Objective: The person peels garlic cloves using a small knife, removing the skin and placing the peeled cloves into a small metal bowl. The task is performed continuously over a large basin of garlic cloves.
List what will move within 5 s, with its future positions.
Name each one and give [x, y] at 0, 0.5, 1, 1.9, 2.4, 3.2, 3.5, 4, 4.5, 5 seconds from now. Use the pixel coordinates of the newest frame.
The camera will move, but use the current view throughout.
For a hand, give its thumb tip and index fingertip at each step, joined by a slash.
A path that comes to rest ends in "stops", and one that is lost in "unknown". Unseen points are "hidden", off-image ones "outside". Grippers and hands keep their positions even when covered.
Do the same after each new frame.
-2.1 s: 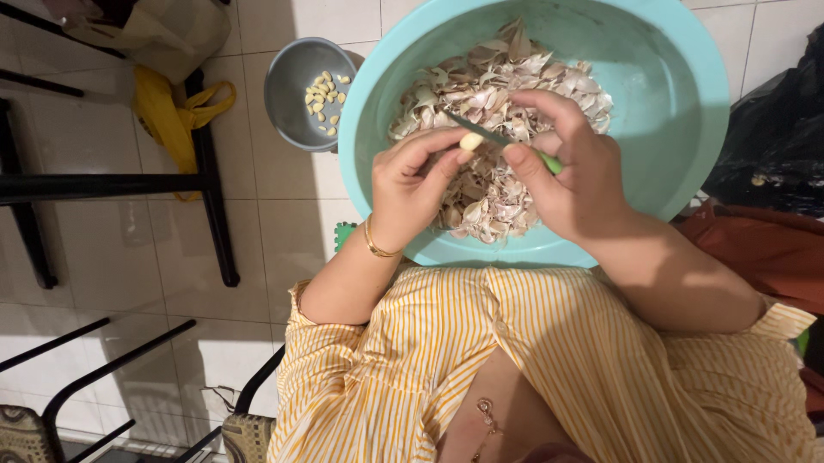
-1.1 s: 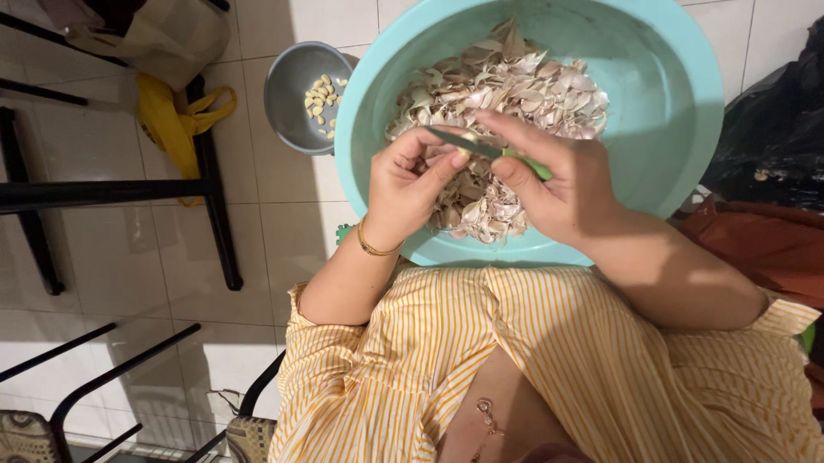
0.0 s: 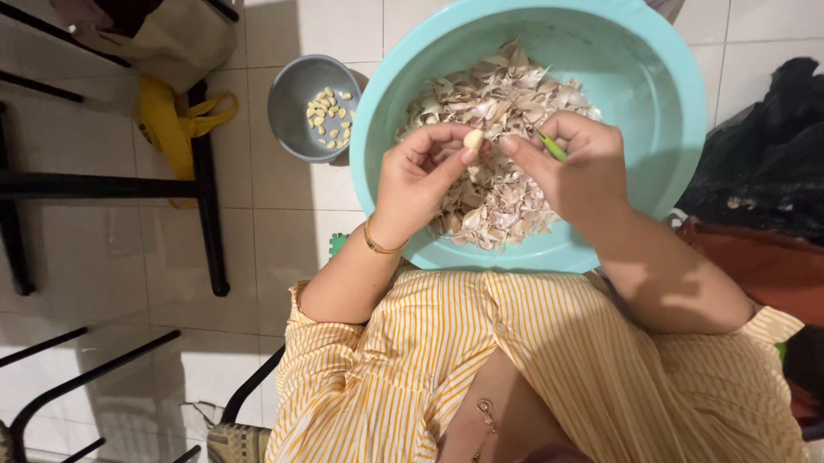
small green-handled knife: [541, 136] [509, 129] [503, 139] [550, 96] [546, 111] [523, 128] [533, 112] [506, 145] [510, 136] [505, 144]
garlic clove: [472, 140] [323, 135] [255, 91] hidden hidden hidden hidden hidden hidden hidden
garlic clove: hidden hidden hidden hidden hidden hidden [484, 164] [484, 149] [496, 138] [486, 152]
left hand: [467, 155]/[469, 133] [319, 149]/[299, 121] [239, 92]/[237, 90] [444, 222]/[452, 211] [475, 234]/[495, 216] [481, 231]/[490, 220] [484, 180]/[485, 153] [484, 167]/[476, 134] [455, 161]/[467, 120] [473, 160]/[476, 144]
right hand: [508, 142]/[525, 154] [488, 140]/[487, 125] [486, 149]/[487, 133] [529, 112]/[534, 118] [517, 115]/[523, 118] [506, 137]/[514, 141] [515, 132]/[518, 125] [481, 167]/[487, 143] [490, 148]/[491, 130] [492, 165]/[487, 145]

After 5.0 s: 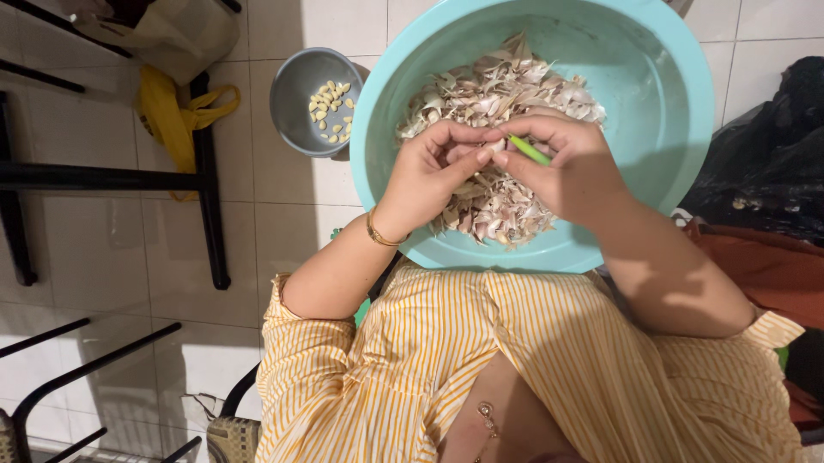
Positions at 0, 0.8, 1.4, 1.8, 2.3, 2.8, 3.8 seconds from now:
small green-handled knife: [514, 140] [514, 142] [503, 136] [501, 136] [488, 145] [487, 144] [480, 145]
garlic clove: [494, 148] [493, 151] [490, 153] [485, 145] [474, 133] stops
left hand: [482, 156]/[485, 140] [473, 143]/[480, 136] [479, 157]/[492, 140] [476, 156]/[480, 133] [463, 149]/[463, 124] [467, 151]/[465, 132] [469, 157]/[469, 140]
right hand: [501, 161]/[495, 141] [493, 159]/[500, 141] [501, 159]/[505, 138] [496, 159]/[498, 115] [492, 161]/[484, 116] [493, 159]/[483, 120] [488, 160]/[484, 123]

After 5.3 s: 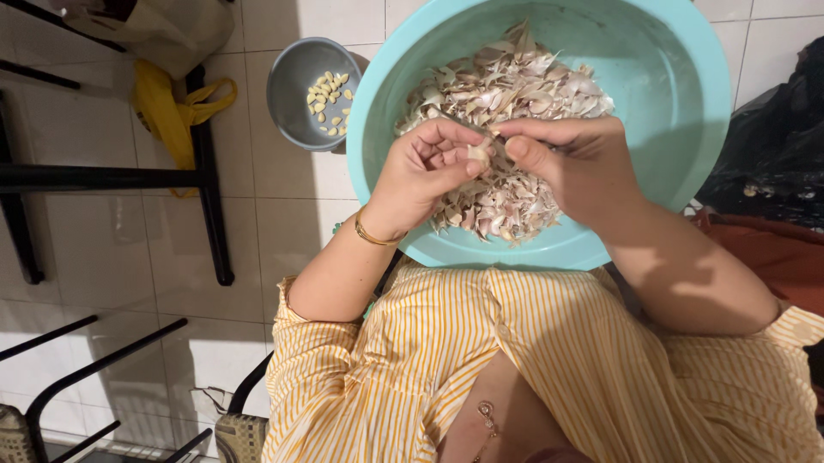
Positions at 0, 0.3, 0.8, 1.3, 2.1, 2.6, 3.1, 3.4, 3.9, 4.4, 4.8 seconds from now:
small green-handled knife: [483, 131] [495, 121] [521, 111] [486, 146] [484, 140] [483, 150] [488, 141] [488, 145] [482, 152] [483, 145] [487, 134]
garlic clove: [478, 153] [484, 157] [480, 144] [469, 131] [464, 142] [462, 134] [464, 142] [464, 137] [463, 138] [467, 147] [466, 146]
left hand: [472, 167]/[474, 143] [475, 171]/[484, 140] [469, 156]/[462, 121] [459, 147]/[454, 108] [459, 150]/[438, 120] [458, 150]/[450, 110] [461, 153]/[461, 132] [455, 147]/[455, 120] [456, 150]/[455, 128] [458, 150]/[455, 132] [455, 150]/[452, 133]
right hand: [512, 147]/[504, 130] [520, 138]/[511, 117] [528, 125]/[515, 98] [492, 161]/[482, 123] [497, 158]/[484, 130] [493, 164]/[481, 130] [499, 153]/[488, 129] [500, 159]/[487, 124] [494, 163]/[481, 129] [500, 158]/[489, 136] [505, 158]/[485, 130]

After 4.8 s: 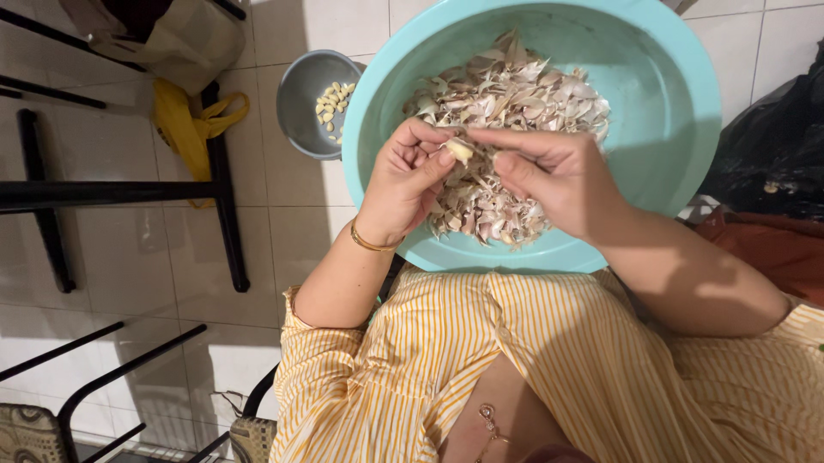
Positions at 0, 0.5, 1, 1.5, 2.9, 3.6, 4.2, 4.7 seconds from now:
small green-handled knife: [479, 139] [475, 151] [471, 150] [471, 151] [493, 133] [524, 117] [479, 152] [477, 156]
garlic clove: [460, 150] [465, 152] [464, 155] [464, 156] [470, 168] [465, 146] [464, 137] [460, 142]
left hand: [448, 155]/[445, 139] [451, 155]/[453, 137] [458, 161]/[451, 141] [455, 162]/[448, 145] [465, 183]/[466, 149] [460, 162]/[459, 128] [457, 159]/[451, 119] [456, 159]/[445, 131]
right hand: [497, 162]/[477, 135] [495, 163]/[480, 143] [494, 168]/[478, 145] [495, 168]/[480, 148] [516, 149]/[506, 131] [541, 122]/[514, 100] [487, 168]/[482, 128] [483, 169]/[471, 131]

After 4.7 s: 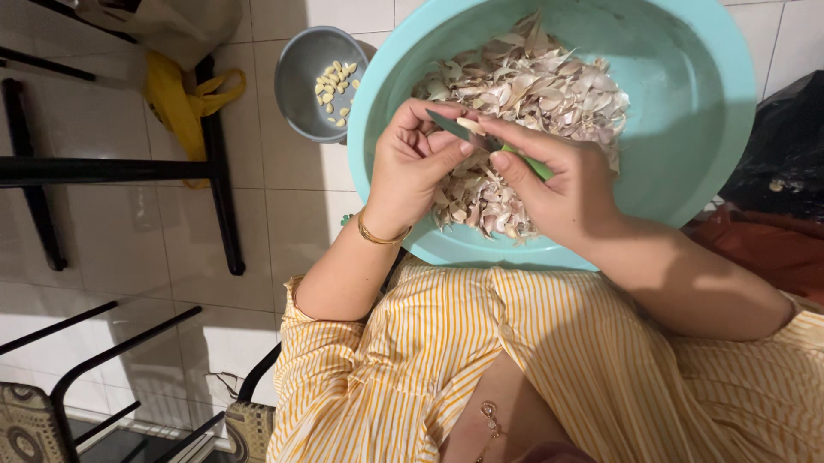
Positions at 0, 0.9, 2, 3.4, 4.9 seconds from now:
small green-handled knife: [489, 143] [484, 142] [491, 137] [510, 117] [485, 138]
garlic clove: [470, 127] [468, 128] [474, 127] [471, 125] [464, 143]
left hand: [465, 145]/[455, 115] [464, 146]/[453, 120] [469, 141]/[461, 111] [460, 134]/[470, 110] [450, 134]/[455, 137]
right hand: [495, 156]/[484, 116] [498, 157]/[485, 123] [503, 149]/[490, 120] [525, 131]/[513, 102] [503, 157]/[493, 127]

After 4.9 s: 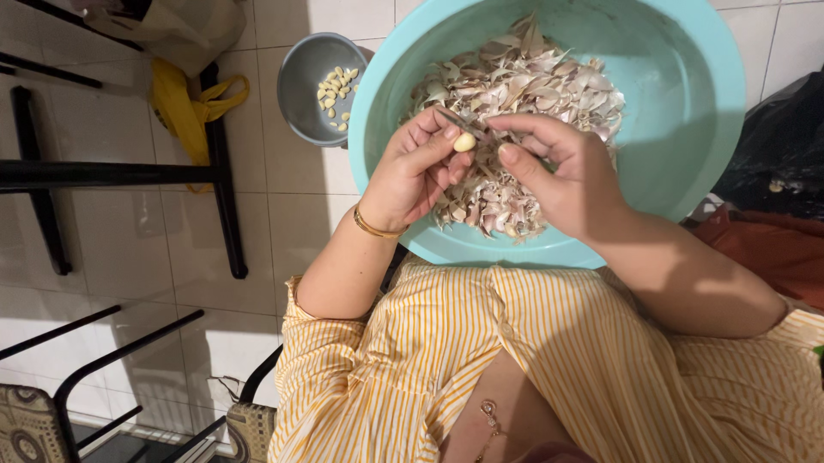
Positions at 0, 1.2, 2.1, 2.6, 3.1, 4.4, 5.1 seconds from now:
small green-handled knife: [485, 136] [495, 132] [506, 126] [543, 82] [527, 103] [527, 143] [570, 92]
garlic clove: [465, 141] [258, 93] hidden hidden hidden hidden hidden
garlic clove: hidden hidden hidden hidden hidden [503, 150] [522, 129]
left hand: [452, 132]/[456, 135] [258, 98]/[249, 89] [267, 93]/[262, 78] [465, 250]/[488, 238] [499, 213]/[526, 192] [497, 162]/[506, 137] [494, 151]/[501, 114]
right hand: [503, 154]/[493, 125] [506, 152]/[503, 113] [516, 144]/[516, 107] [553, 113]/[554, 76] [533, 116]/[536, 84] [509, 156]/[513, 135] [536, 104]/[545, 103]

